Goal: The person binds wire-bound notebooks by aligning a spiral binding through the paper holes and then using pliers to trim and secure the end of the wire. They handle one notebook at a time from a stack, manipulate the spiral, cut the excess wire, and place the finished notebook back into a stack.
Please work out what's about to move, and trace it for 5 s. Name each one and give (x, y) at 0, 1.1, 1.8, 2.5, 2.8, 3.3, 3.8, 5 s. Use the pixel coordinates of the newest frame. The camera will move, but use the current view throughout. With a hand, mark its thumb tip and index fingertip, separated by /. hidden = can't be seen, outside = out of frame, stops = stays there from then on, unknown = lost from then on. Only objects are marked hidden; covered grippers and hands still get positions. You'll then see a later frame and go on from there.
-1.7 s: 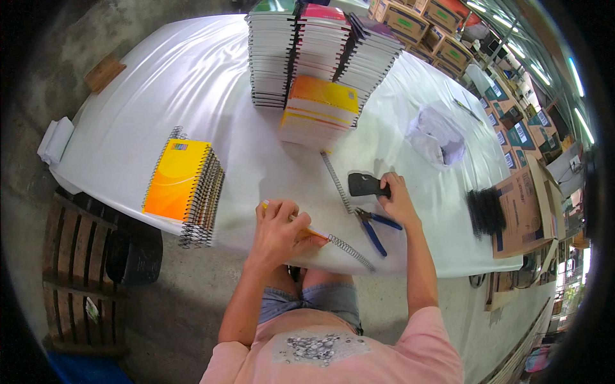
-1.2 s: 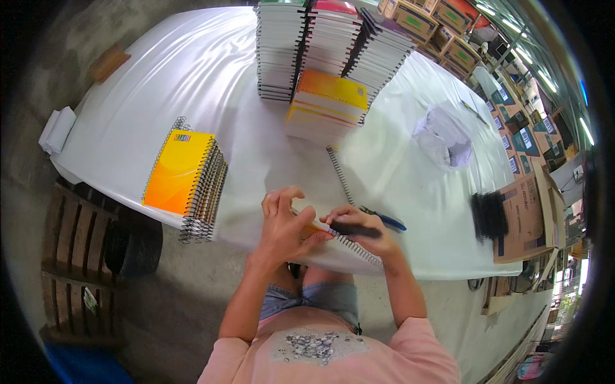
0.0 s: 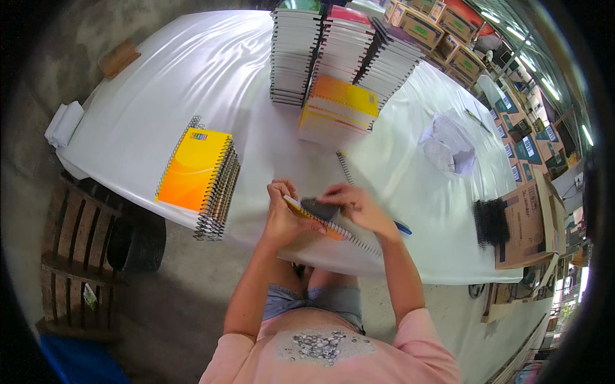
black rubber pad: (321, 208) (301, 219) (409, 183) stops
blue-handled pliers: (401, 228) (401, 228) (386, 235) (326, 248) (339, 234) (383, 201) stops
yellow-orange notebook: (314, 220) (304, 222) (304, 203) (305, 197) (297, 196) (191, 159) (192, 169) (187, 168)
yellow-orange notebook: (345, 97) (345, 97) (345, 97) (345, 97) (345, 97) (345, 97) (345, 97) (358, 110)
black wire spiral: (344, 233) (331, 230) (314, 198) (321, 192) (302, 190) (170, 132) (174, 151) (166, 158)
left hand: (322, 219)/(284, 193) (322, 231)/(283, 195) (302, 215)/(275, 201) (300, 221)/(292, 213) (281, 215)/(261, 212) (157, 186)/(143, 188) (165, 177)/(168, 172) (335, 176)/(338, 169)
right hand: (343, 219)/(318, 209) (325, 222)/(301, 203) (380, 244)/(390, 223) (320, 263)/(318, 238) (326, 247)/(329, 223) (221, 127)/(227, 95) (209, 139)/(209, 125) (375, 130)/(385, 126)

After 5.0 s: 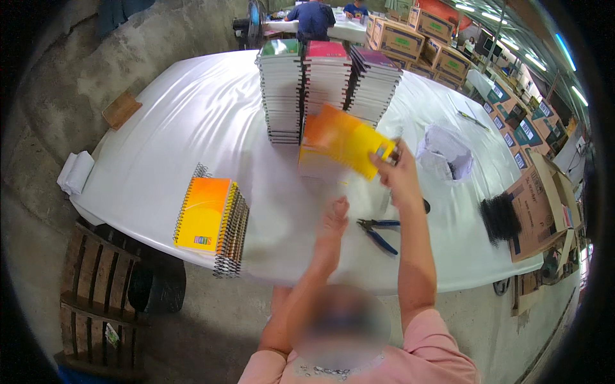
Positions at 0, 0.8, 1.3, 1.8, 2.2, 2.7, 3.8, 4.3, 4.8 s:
black rubber pad: (427, 206) (427, 206) (427, 206) (427, 206) (427, 206) (407, 194) (335, 247) (324, 225) (376, 198)
yellow-orange notebook: (350, 141) (310, 249) (316, 247) (316, 244) (316, 243) (320, 246) (316, 249) (326, 251) (331, 250)
black wire spiral: hidden (367, 241) (367, 239) (360, 247) (359, 244) (372, 259) (361, 266) (340, 249) (343, 243)
left hand: (339, 205)/(342, 197) (340, 253)/(322, 243) (346, 250)/(328, 239) (348, 250)/(326, 235) (341, 251)/(325, 235) (341, 258)/(321, 242) (332, 258)/(311, 238) (337, 255)/(298, 230) (327, 243)/(302, 229)
right hand: (369, 156)/(379, 150) (361, 248)/(356, 237) (363, 246)/(355, 237) (361, 260)/(352, 250) (361, 253)/(353, 242) (417, 207)/(415, 196) (356, 252)/(335, 244) (340, 237)/(327, 229) (391, 207)/(383, 194)

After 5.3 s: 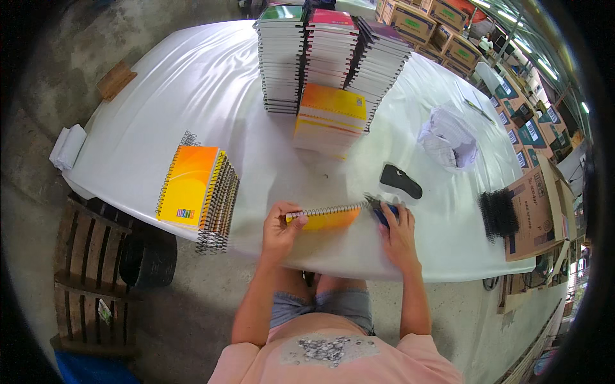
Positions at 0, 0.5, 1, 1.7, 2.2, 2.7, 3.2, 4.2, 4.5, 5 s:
blue-handled pliers: (381, 210) (339, 244) (330, 247) (318, 262) (371, 233) stops
yellow-orange notebook: (325, 219) (320, 214) (315, 214) (304, 211) (302, 226) (167, 175) (191, 183) (184, 186) stops
black wire spiral: (327, 209) (327, 205) (322, 203) (313, 202) (297, 186) (195, 170) (213, 191) (205, 201) (207, 197) (203, 195)
left hand: (308, 219)/(295, 214) (313, 220)/(299, 223) (298, 223)/(293, 212) (298, 229)/(296, 221) (258, 239)/(237, 241) (122, 206)/(81, 194) (161, 203)/(167, 185) (138, 218)/(162, 186) (137, 226)/(158, 191) (216, 331)/(191, 299)
right hand: (378, 229)/(384, 204) (336, 260)/(335, 232) (334, 260)/(331, 233) (322, 269)/(317, 244) (336, 227)/(344, 195) (181, 157)/(188, 92) (206, 157)/(222, 133) (217, 137)/(210, 140) (225, 156)/(235, 136) (378, 98)/(376, 97)

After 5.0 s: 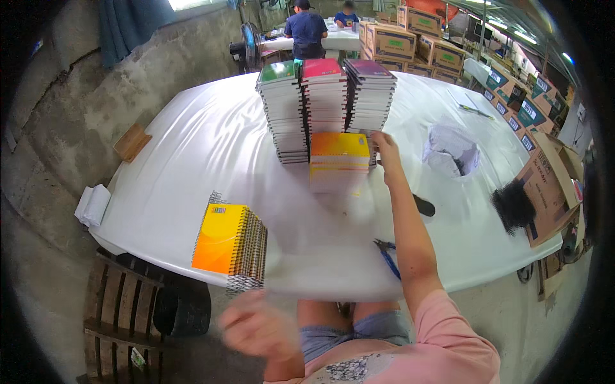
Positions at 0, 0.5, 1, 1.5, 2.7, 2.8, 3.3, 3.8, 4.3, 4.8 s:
black rubber pad: (424, 205) (424, 205) (424, 205) (424, 205) (424, 205) (424, 205) (424, 205) (424, 205) (399, 229) (354, 260)
yellow-orange notebook: (339, 145) (334, 152) (342, 150) (344, 203) (322, 265) (326, 263) (326, 264) (325, 262) stops
black wire spiral: hidden hidden hidden hidden (391, 253) (385, 251) (373, 259) (363, 260) (379, 269) (381, 271)
left hand: (259, 355)/(236, 329) (323, 169)/(314, 177) (337, 159)/(311, 177) (333, 216)/(327, 209) (351, 263)/(336, 258) (356, 262)/(341, 257) (354, 263)/(338, 257) (353, 264)/(335, 258) (349, 271)/(331, 261) (339, 269)/(330, 257)
right hand: (373, 133)/(372, 132) (370, 148)/(354, 151) (361, 152)/(362, 145) (387, 225)/(395, 210) (386, 251)/(381, 248) (380, 251)/(375, 248) (370, 264)/(363, 256) (369, 263)/(359, 251) (393, 245)/(391, 230) (374, 254)/(363, 253)

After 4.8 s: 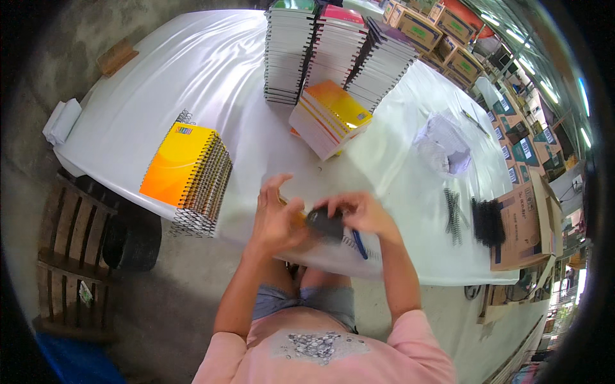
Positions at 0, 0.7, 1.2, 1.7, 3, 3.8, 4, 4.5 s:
black rubber pad: (326, 223) (318, 205) (337, 219) (300, 194) (372, 184) stops
blue-handled pliers: (357, 238) (357, 238) (357, 238) (357, 238) (343, 245) (358, 225) (377, 228) (377, 228)
yellow-orange notebook: (297, 216) (306, 218) (304, 217) (305, 211) (301, 194) (288, 202) (284, 213) (175, 162)
black wire spiral: (349, 242) (334, 226) (328, 224) (319, 213) (310, 189) (293, 185) (283, 190) (157, 150)
left hand: (304, 227)/(298, 212) (316, 222)/(291, 200) (314, 225)/(287, 196) (310, 223)/(276, 184) (296, 213)/(287, 208) (267, 208)/(239, 203) (254, 227)/(223, 222) (150, 174)/(147, 170)
right hand: (347, 221)/(335, 217) (331, 212)/(327, 206) (332, 216)/(333, 208) (317, 201)/(305, 192) (336, 254)/(346, 224) (350, 237)/(361, 215) (329, 218)/(336, 185) (202, 141)/(205, 122)

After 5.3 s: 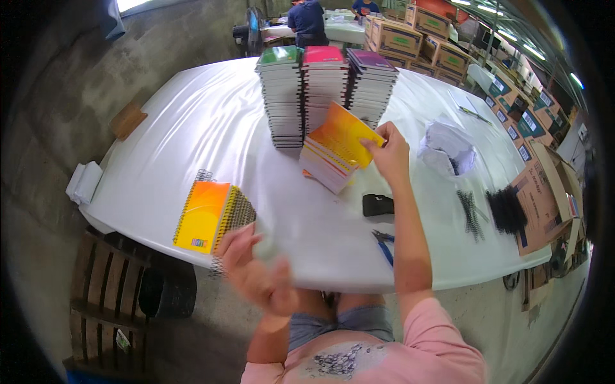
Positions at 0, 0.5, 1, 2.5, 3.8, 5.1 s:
black rubber pad: (380, 204) (380, 204) (380, 204) (380, 204) (348, 236) (329, 222)
yellow-orange notebook: (348, 135) (321, 249) (317, 251) (316, 252) (329, 250) (331, 248)
black wire spiral: hidden hidden (465, 208) (358, 255) (365, 256) (344, 247)
small bunch of black wire spirals: (471, 213) (468, 206) (463, 203) (459, 206) stops
left hand: (276, 257)/(249, 234) (310, 255)/(312, 246) (343, 251)/(330, 243) (349, 259)/(328, 248) (339, 254)/(311, 237) (337, 252)/(306, 229)
right hand: (362, 140)/(374, 137) (461, 210)/(472, 199) (470, 201)/(468, 197) (361, 254)/(352, 237) (354, 235)/(349, 232) (349, 225)/(336, 218)

